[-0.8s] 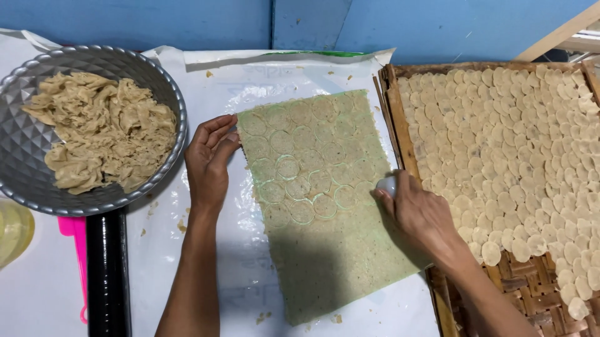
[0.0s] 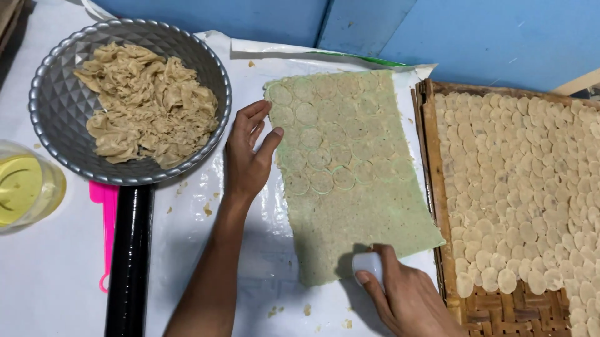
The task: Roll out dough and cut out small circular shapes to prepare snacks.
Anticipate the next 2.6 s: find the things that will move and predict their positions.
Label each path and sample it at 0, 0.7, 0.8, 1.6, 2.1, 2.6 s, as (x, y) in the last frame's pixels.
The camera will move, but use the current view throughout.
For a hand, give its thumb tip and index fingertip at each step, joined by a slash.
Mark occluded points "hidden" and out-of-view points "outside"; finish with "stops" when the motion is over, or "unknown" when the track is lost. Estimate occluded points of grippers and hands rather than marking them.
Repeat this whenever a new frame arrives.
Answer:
small white round cutter: (367, 266) (293, 202) (292, 201) (326, 208) (321, 201) (356, 205)
right hand: (365, 271)/(376, 252) (281, 204)/(307, 195) (281, 211)/(303, 195) (314, 217)/(333, 193) (308, 210)/(328, 197) (343, 212)/(362, 198)

